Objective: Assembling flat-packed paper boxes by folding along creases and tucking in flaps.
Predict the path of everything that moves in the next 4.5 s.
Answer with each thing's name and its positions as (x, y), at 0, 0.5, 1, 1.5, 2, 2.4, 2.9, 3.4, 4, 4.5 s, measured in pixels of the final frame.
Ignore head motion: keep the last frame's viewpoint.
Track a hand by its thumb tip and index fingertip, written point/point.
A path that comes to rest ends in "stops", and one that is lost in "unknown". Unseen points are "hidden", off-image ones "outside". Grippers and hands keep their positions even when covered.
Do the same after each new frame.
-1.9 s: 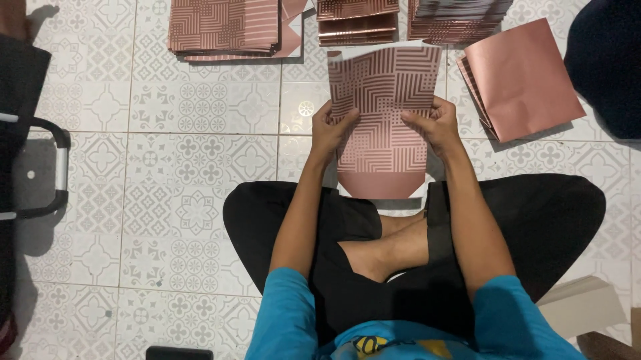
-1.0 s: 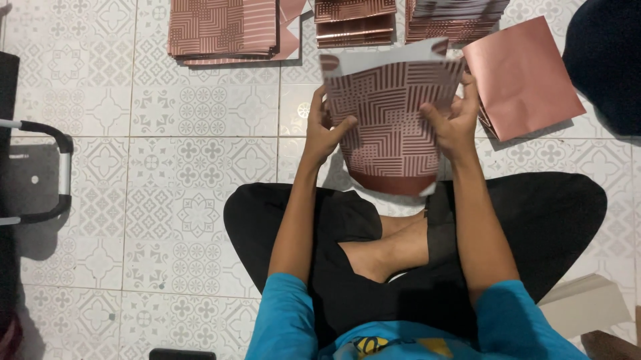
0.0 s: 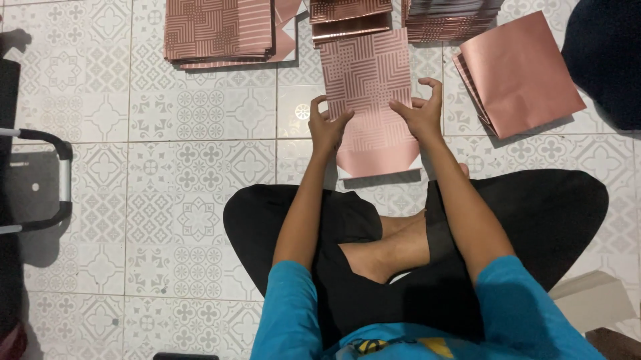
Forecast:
rose-gold patterned paper box: (370, 104) (364, 105) (367, 112) (364, 116) (364, 116) (364, 115) (364, 113) (369, 111) (368, 116) (370, 121)
left hand: (353, 112)/(328, 98) (352, 116)/(346, 114) (354, 138)/(352, 118) (350, 143)/(344, 146) (351, 162)/(349, 143) (352, 176)/(349, 135) (355, 180)/(340, 132) (358, 178)/(337, 116) (357, 180)/(341, 128) (381, 178)/(346, 131)
right hand: (391, 103)/(422, 80) (378, 112)/(380, 110) (378, 151)/(379, 118) (380, 133)/(379, 127) (380, 161)/(378, 126) (385, 174)/(379, 121) (343, 152)/(337, 136) (335, 103)/(334, 85) (350, 124)/(342, 103) (391, 159)/(388, 138)

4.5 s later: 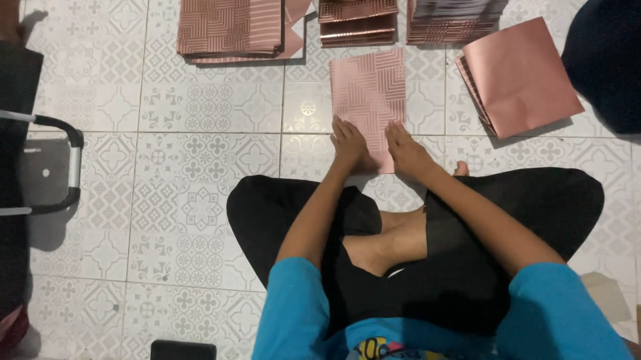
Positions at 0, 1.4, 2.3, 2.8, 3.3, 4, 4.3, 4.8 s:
rose-gold patterned paper box: (370, 112) (361, 111) (372, 102) (359, 64) (369, 58) (380, 58) (374, 64) (368, 69)
left hand: (379, 168)/(346, 123) (383, 158)/(341, 119) (363, 115)/(343, 96) (402, 114)/(362, 69) (381, 113)/(385, 81) (359, 115)/(371, 87) (362, 111)/(358, 91) (346, 112)/(343, 108)
right hand: (389, 148)/(386, 129) (373, 104)/(370, 84) (396, 113)/(411, 98) (403, 110)/(389, 108) (370, 118)/(388, 63) (417, 111)/(393, 101) (409, 116)/(397, 107) (409, 118)/(394, 95)

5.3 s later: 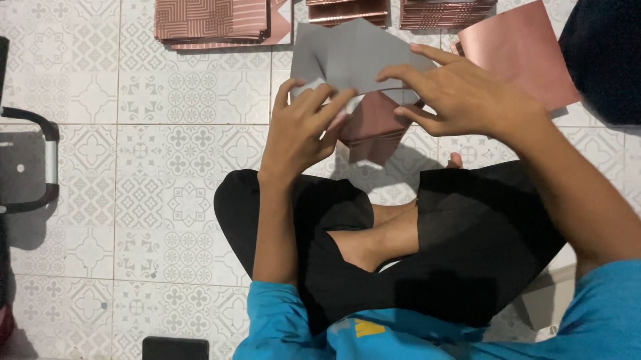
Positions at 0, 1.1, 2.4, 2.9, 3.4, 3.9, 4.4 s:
rose-gold patterned paper box: (363, 88) (373, 69) (383, 63) (377, 66) (379, 64) (379, 68) (383, 67)
left hand: (342, 113)/(353, 89) (370, 127)/(372, 123) (363, 125)/(362, 123) (379, 133)/(380, 118) (364, 123)/(366, 115) (373, 129)/(374, 128) (374, 138)/(366, 121)
right hand: (406, 106)/(385, 70) (391, 128)/(387, 126) (373, 121)/(378, 119) (381, 125)/(377, 118) (400, 121)/(396, 117) (378, 127)/(379, 127) (401, 123)/(399, 121)

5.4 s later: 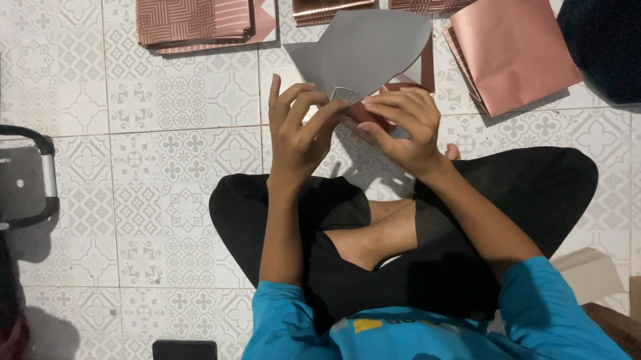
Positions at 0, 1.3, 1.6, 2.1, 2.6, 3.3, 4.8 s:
rose-gold patterned paper box: (365, 74) (334, 79) (323, 81) (310, 82) (305, 81) (381, 70) (384, 68)
left hand: (347, 111)/(345, 101) (352, 120)/(349, 129) (349, 116)/(343, 120) (356, 119)/(353, 119) (352, 117)/(362, 119) (342, 113)/(342, 120) (377, 127)/(378, 120)
right hand: (358, 121)/(365, 106) (361, 125)/(361, 126) (368, 120)/(367, 120) (366, 118)/(364, 119) (366, 123)/(366, 125) (360, 140)/(363, 129) (387, 116)/(393, 114)

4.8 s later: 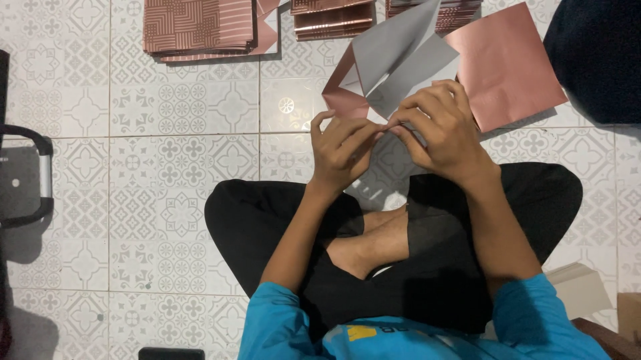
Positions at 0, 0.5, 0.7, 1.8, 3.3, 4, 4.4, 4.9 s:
rose-gold patterned paper box: (389, 76) (388, 80) (391, 79) (381, 98) (376, 101) (367, 98) (363, 94) (354, 86)
left hand: (380, 132)/(382, 126) (379, 136)/(384, 138) (380, 136)/(384, 136) (315, 123)/(324, 108) (363, 150)/(347, 133) (384, 155)/(371, 120) (367, 139)/(360, 131) (355, 144)/(357, 138)
right hand: (390, 121)/(396, 120) (384, 136)/(393, 136) (383, 131)/(389, 133) (398, 139)/(413, 111) (400, 166)/(373, 134) (407, 127)/(394, 93) (393, 128)/(405, 120) (379, 132)/(378, 124)

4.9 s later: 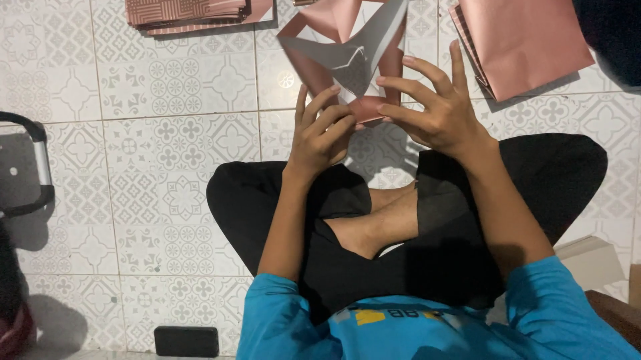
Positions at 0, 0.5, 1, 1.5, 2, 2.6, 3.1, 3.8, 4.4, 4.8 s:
left hand: (353, 125)/(355, 118) (362, 120)/(363, 117) (365, 117)/(358, 118) (354, 113)/(350, 109) (354, 118)/(354, 105) (358, 107)/(348, 107) (328, 111)/(333, 86) (331, 107)/(315, 84) (341, 107)/(342, 90) (340, 112)/(338, 114)
right hand: (380, 110)/(379, 101) (374, 113)/(377, 109) (369, 107)/(371, 111) (391, 100)/(384, 101) (378, 102)/(371, 105) (385, 95)/(377, 97) (382, 98)/(378, 100) (349, 112)/(347, 100) (346, 113)/(346, 105) (343, 119)/(341, 121)

